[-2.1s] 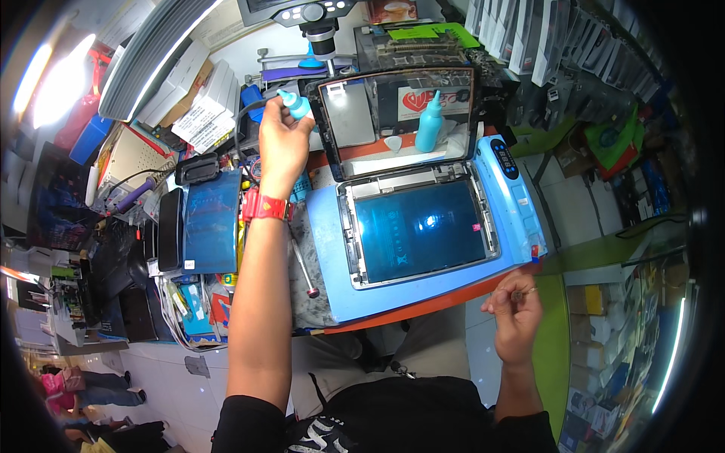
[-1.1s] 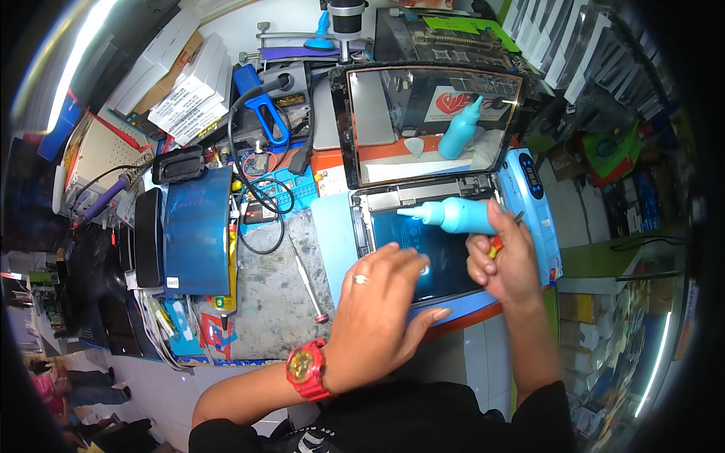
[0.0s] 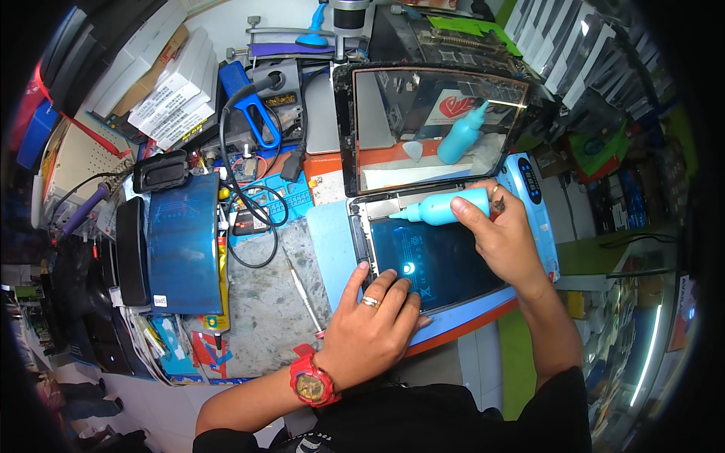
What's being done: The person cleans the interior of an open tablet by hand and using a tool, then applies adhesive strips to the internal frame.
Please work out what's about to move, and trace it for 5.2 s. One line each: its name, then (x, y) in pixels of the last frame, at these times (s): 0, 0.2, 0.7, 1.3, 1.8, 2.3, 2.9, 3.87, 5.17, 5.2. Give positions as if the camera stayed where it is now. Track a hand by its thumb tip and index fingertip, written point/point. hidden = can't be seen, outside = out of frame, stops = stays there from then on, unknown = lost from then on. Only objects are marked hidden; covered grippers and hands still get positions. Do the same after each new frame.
light blue squeeze bottle: (446, 208) (446, 208) (499, 205) (478, 212) (478, 203) (502, 212) (510, 291) (507, 284) (530, 289) (528, 289)
small orange screwdriver with yellow cap: (497, 207) (497, 208) (530, 240) (513, 235) (522, 200) (532, 251) (533, 318) (547, 267) hidden hidden
left hand: (419, 318)/(411, 299) (419, 319)/(412, 299) (414, 318)/(409, 297) (413, 319)/(408, 298) (413, 319)/(408, 299) (411, 319)/(408, 298) (406, 318)/(399, 310) (406, 319)/(399, 317) (393, 315)/(390, 315) (392, 314)/(390, 314)
right hand: (454, 201)/(456, 203) (455, 202)/(455, 203) (528, 192)/(515, 218) (494, 201)/(492, 219) (487, 193)/(486, 204) (526, 210)/(510, 217) (531, 292)/(520, 283) (519, 279)/(514, 274) (537, 296)/(540, 285) (533, 298)/(537, 287)

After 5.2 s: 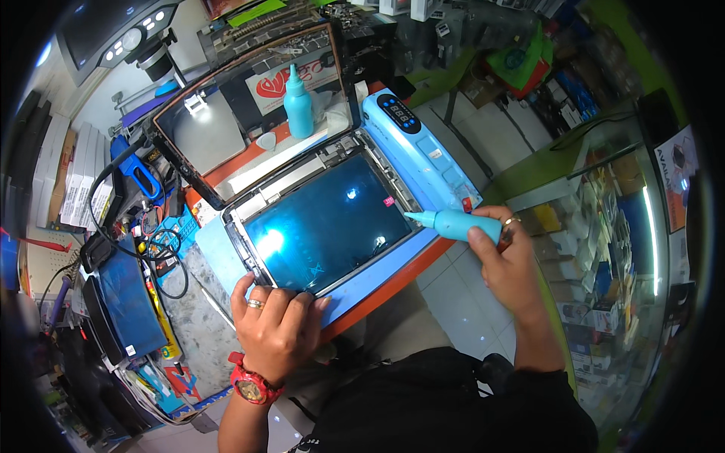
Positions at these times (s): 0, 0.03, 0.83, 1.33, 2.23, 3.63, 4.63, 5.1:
light blue squeeze bottle: (458, 225) (456, 226) (456, 223) (458, 220) (463, 218) (204, 338) (194, 359) (194, 359)
left hand: (314, 300)/(306, 301) (313, 300)/(306, 301) (312, 300)/(305, 301) (313, 299)/(306, 300) (316, 299)/(307, 300) (227, 323)/(190, 310) (152, 383)/(143, 381) (141, 377)/(134, 373)
right hand: (467, 230)/(471, 217) (462, 234)/(469, 219) (464, 224)/(467, 215) (465, 221)/(469, 208) (470, 215)/(473, 208) (206, 278)/(212, 255) (314, 355)/(306, 340) (359, 351)/(355, 332)

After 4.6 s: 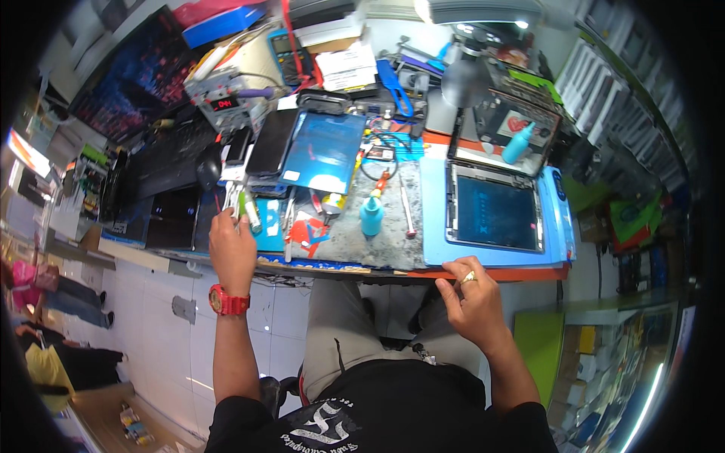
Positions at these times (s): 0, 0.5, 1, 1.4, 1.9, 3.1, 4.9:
green plastic pry tool: (241, 204) (237, 198) (226, 198) (285, 245) (550, 260) (535, 240) (534, 246)
left hand: (244, 221)/(234, 214) (230, 212)/(225, 204) (219, 204)/(213, 206) (253, 250)/(255, 244) (489, 294)/(496, 266) (457, 249)/(451, 230) unknown
right hand: (441, 282)/(445, 268) (463, 303)/(470, 290) (468, 304)/(473, 294) (475, 309)/(481, 295) (553, 272)/(552, 265) (542, 243)/(542, 244) (542, 261)/(545, 259)

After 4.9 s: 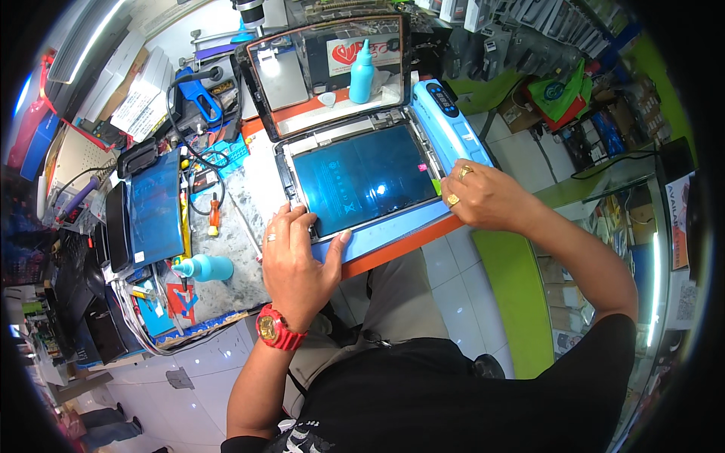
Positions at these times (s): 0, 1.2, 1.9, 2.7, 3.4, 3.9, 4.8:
right hand: (458, 198)/(460, 194) (451, 199)/(446, 189) (453, 200)/(455, 196) (446, 207)/(441, 197) (424, 223)/(429, 219) (409, 222)/(415, 218) (407, 221)/(402, 212)

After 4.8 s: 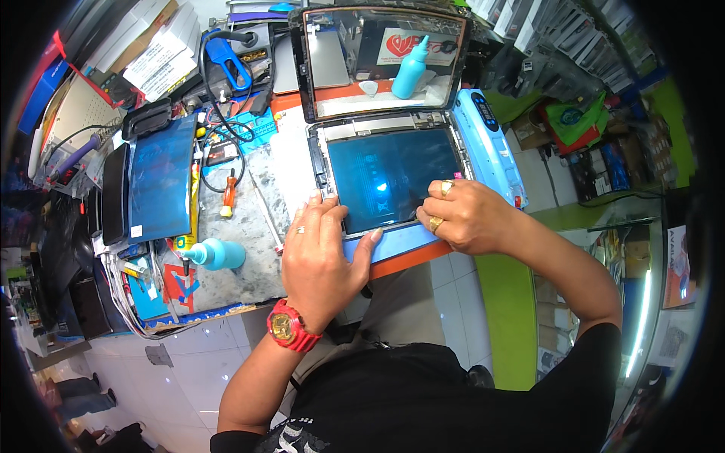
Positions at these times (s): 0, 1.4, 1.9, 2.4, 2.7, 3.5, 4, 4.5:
right hand: (434, 227)/(430, 217) (433, 235)/(427, 221) (423, 234)/(414, 220) (428, 234)/(421, 222) (424, 232)/(418, 220) (423, 234)/(414, 219) (431, 235)/(423, 218) (416, 239)/(410, 226)

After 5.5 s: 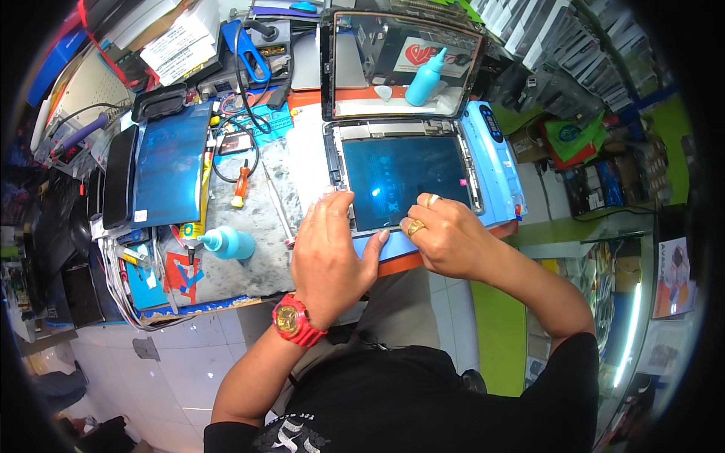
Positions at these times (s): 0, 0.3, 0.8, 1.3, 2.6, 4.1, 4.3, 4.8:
green plastic pry tool: hidden hidden (407, 228) (432, 226) (436, 221) (464, 216) stops
left hand: (376, 234)/(350, 192) (372, 234)/(340, 188) (372, 231)/(344, 193) (373, 234)/(349, 197) (375, 233)/(350, 201) (369, 232)/(347, 201) (370, 231)/(348, 201) (375, 232)/(353, 219)
right hand: (413, 239)/(414, 234) (403, 241)/(408, 237) (417, 236)/(413, 225) (442, 237)/(441, 228) (447, 230)/(439, 215) (469, 215)/(466, 210) (473, 211)/(469, 207) (477, 206)/(475, 200)

